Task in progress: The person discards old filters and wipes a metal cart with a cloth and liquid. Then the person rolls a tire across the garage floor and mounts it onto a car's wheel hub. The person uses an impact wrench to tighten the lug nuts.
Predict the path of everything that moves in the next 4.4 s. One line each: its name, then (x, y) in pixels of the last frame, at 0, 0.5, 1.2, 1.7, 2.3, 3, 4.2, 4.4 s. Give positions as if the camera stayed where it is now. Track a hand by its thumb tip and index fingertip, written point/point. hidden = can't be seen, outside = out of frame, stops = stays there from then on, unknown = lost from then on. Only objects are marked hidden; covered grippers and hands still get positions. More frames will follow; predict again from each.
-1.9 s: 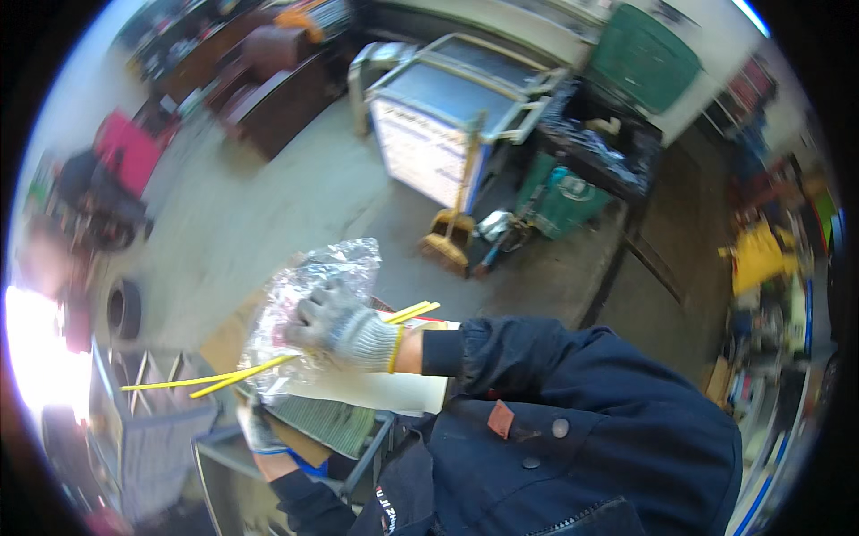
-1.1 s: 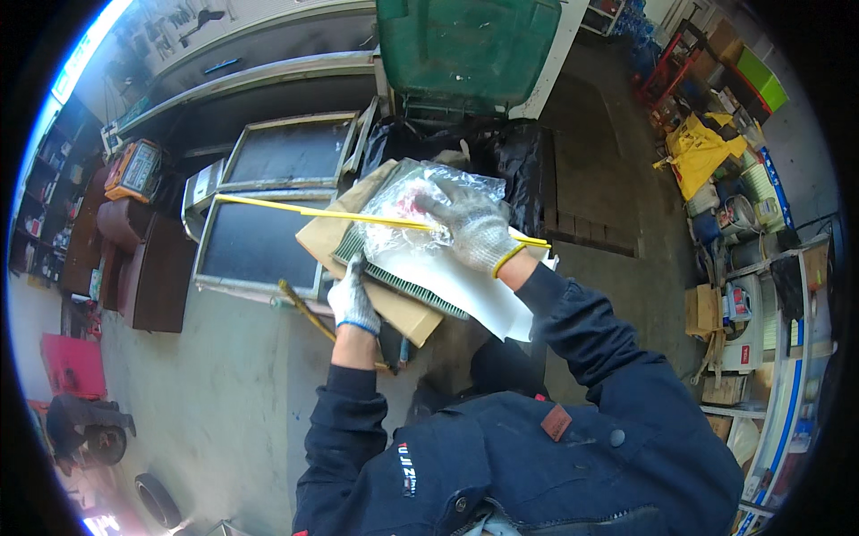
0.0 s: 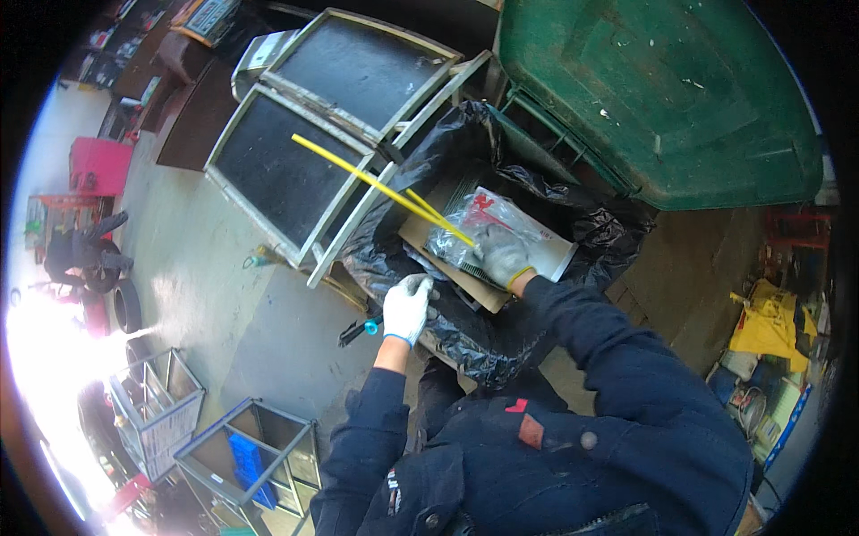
bundle of old filter, cardboard, plastic wrap and yellow strips: (483, 241) (490, 238) (501, 205) (488, 234) hidden hidden hidden hidden
crumpled dirty work gloves: hidden hidden hidden hidden (230, 510) (244, 503) (207, 495) (207, 499)
left hand: (429, 282)/(430, 280) (386, 382)/(389, 377) (385, 441)/(390, 444) (362, 478)/(368, 478) (345, 500)/(350, 496) (356, 528)/(360, 527) (244, 512)/(241, 506) (249, 505)/(246, 500)
right hand: (476, 254)/(480, 241) (463, 304)/(463, 300) (515, 261)/(512, 252) (482, 236)/(504, 218) (225, 490)/(213, 488) (247, 506)/(240, 496) (211, 499)/(204, 489) (211, 504)/(206, 495)

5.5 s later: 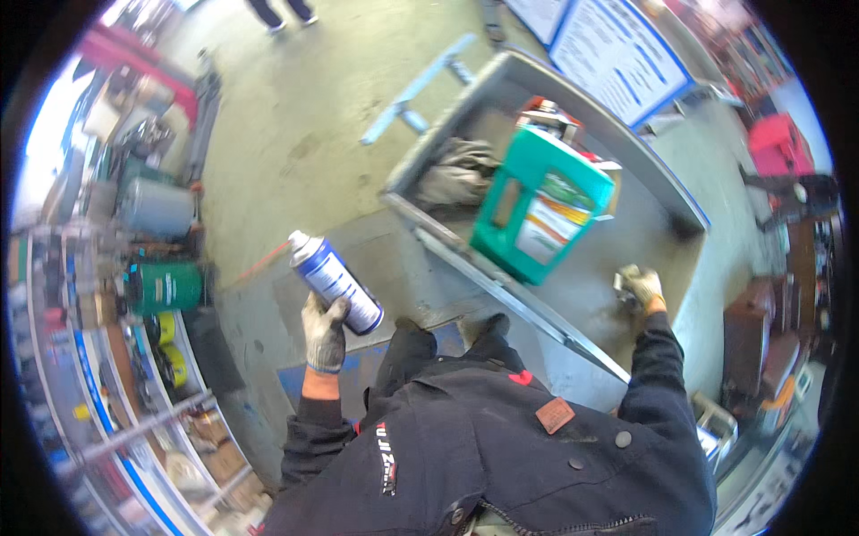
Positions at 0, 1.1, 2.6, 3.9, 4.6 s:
spray can with red straw: (337, 284) (157, 349) (56, 343) hidden hidden
crumpled dirty work gloves: (627, 284) (196, 217) (84, 278) (337, 535) outside
left hand: (349, 301)/(344, 279) (156, 342)/(160, 348) (62, 334)/(62, 341) (325, 475)/(332, 465) (440, 459)/(434, 451)
right hand: (627, 277)/(629, 277) (201, 216)/(198, 217) (86, 271)/(86, 270) outside/(342, 535) outside

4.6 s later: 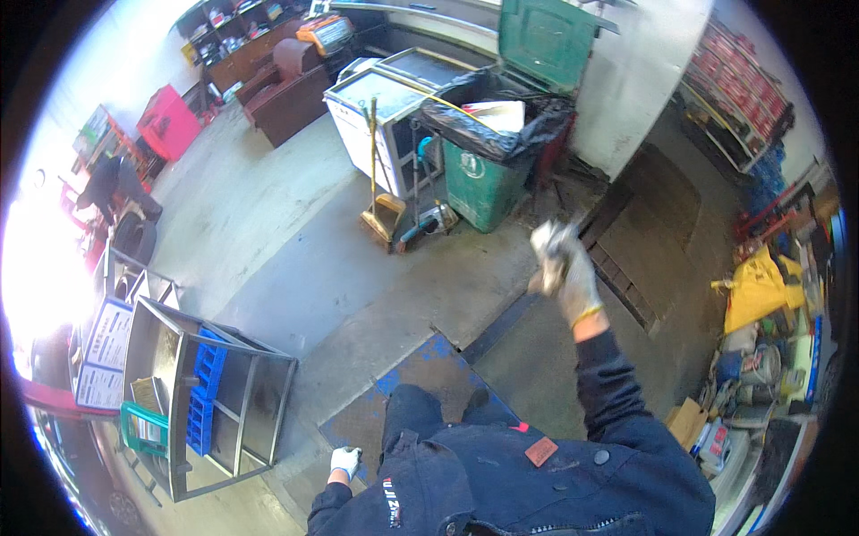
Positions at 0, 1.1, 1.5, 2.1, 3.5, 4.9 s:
crumpled dirty work gloves: (548, 252) hidden hidden hidden hidden (473, 99)
green oil jug: (144, 429) (144, 429) (144, 429) (136, 451) (155, 422) (155, 422)
dirty yellow pleated air filter: (148, 395) (148, 395) (148, 395) (154, 408) (390, 337) (543, 146)
small red and white box: hidden hidden hidden (141, 394) (142, 381) (420, 68)
left hand: (360, 449)/(360, 454) (261, 387)/(265, 395) (182, 460)/(184, 464) (160, 478)/(163, 479) (142, 379)/(139, 380) (419, 85)/(409, 70)
right hand: (565, 244)/(553, 248) (302, 240)/(312, 237) (184, 268)/(192, 269) (148, 395)/(154, 386) (406, 330)/(408, 330) (570, 136)/(565, 141)

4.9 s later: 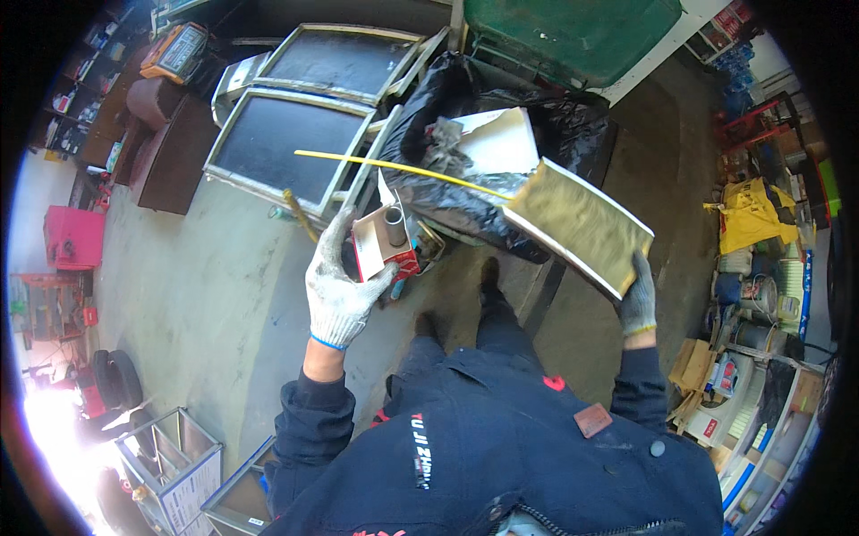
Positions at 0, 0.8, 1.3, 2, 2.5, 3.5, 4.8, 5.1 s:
dirty yellow pleated air filter: (578, 226) (510, 132) (510, 132) (510, 132) hidden hidden hidden hidden
small red and white box: (384, 241) (539, 218) (540, 194) (446, 194) hidden hidden hidden hidden
long metal socket: (395, 224) (530, 207) (544, 183) (430, 320) (393, 518) outside outside outside
left hand: (393, 266)/(347, 214) (541, 234)/(494, 202) (539, 208)/(489, 181) (392, 365)/(396, 350) (377, 525)/(374, 517) outside outside outside
right hand: (635, 250)/(619, 238) (533, 212)/(534, 206) (550, 172)/(547, 173) (411, 308)/(411, 309) (347, 496)/(353, 485) outside outside outside

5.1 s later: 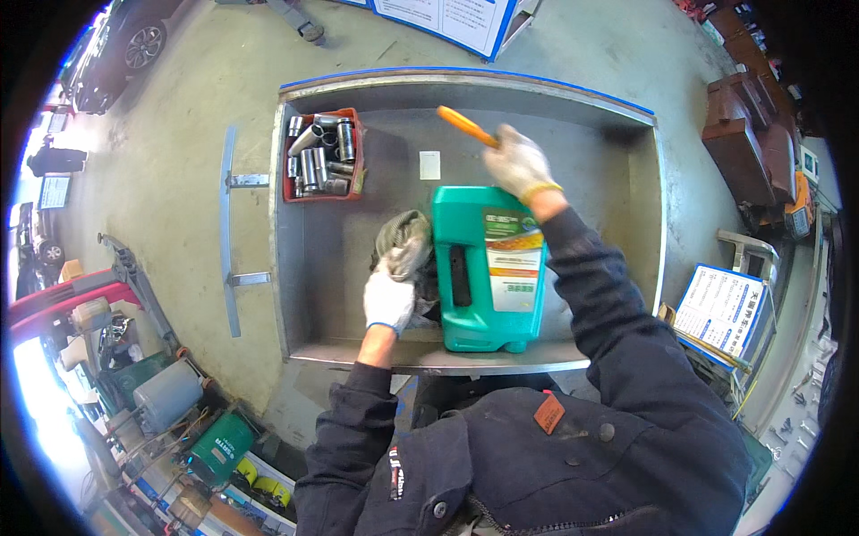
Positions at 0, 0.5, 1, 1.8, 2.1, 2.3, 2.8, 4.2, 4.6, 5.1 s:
green oil jug: (490, 269) (525, 243) (561, 253) (706, 412) (696, 407) (692, 404) (694, 394) (661, 340) (649, 339) (640, 343)
gray cleaning rag: (407, 255) (441, 190) (468, 140) (619, 174) (608, 291) (548, 183) (569, 303) (472, 312) (554, 260) (522, 190)
orange-handled screwdriver: (476, 130) (466, 315) (501, 277) (724, 443) (718, 433) (713, 430) (723, 418) (679, 327) (665, 330) (649, 332)
left hand: (396, 273)/(383, 252) (419, 190)/(403, 176) (453, 133)/(433, 121) (602, 185)/(595, 181) (595, 278)/(587, 269) (544, 195)/(530, 189) (537, 305)/(540, 292) (447, 317)/(442, 304) (537, 284)/(529, 278) (529, 214)/(504, 216)
right hand: (494, 152)/(502, 149) (480, 322)/(489, 285) (515, 297)/(533, 274) (699, 441)/(705, 430) (695, 438)/(699, 425) (691, 436)/(694, 425) (695, 425)/(700, 417) (664, 343)/(669, 345) (652, 341)/(655, 348) (641, 344)/(646, 352)

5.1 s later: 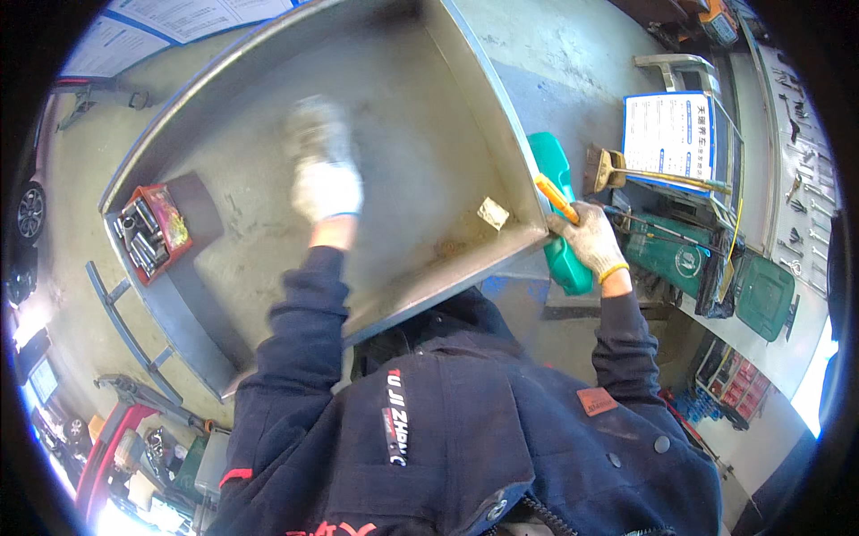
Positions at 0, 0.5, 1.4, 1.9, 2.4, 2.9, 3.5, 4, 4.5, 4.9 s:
green oil jug: (560, 214) (551, 210) (549, 210) (553, 219) (540, 332) (500, 391) (502, 369) stops
gray cleaning rag: (319, 134) (363, 253) (451, 187) (450, 193) (481, 192) (387, 168) stops
orange-handled screwdriver: (558, 200) (547, 199) (537, 199) (549, 206) (548, 318) (513, 378) (521, 357) (515, 360) (518, 353) (518, 353)
small white paper scrap: (493, 213) (493, 213) (493, 213) (493, 213) (493, 213) (493, 213) (481, 187) (470, 164) (479, 169) (467, 201)
left hand: (339, 152)/(322, 168) (370, 269)/(351, 273) (447, 185)/(432, 185) (443, 205)/(422, 199) (478, 210)/(458, 198) (470, 183)/(463, 176) (480, 196)/(469, 189) (468, 167)/(461, 158) (481, 176)/(467, 168) (452, 200)/(438, 195)
right hand: (550, 218)/(567, 223) (545, 219)/(561, 223) (536, 223)/(553, 226) (544, 231)/(558, 233) (538, 334)/(545, 336) (501, 387)/(504, 395) (508, 367)/(507, 372) (504, 370)/(503, 378) (505, 364)/(504, 370) (506, 364)/(505, 370)

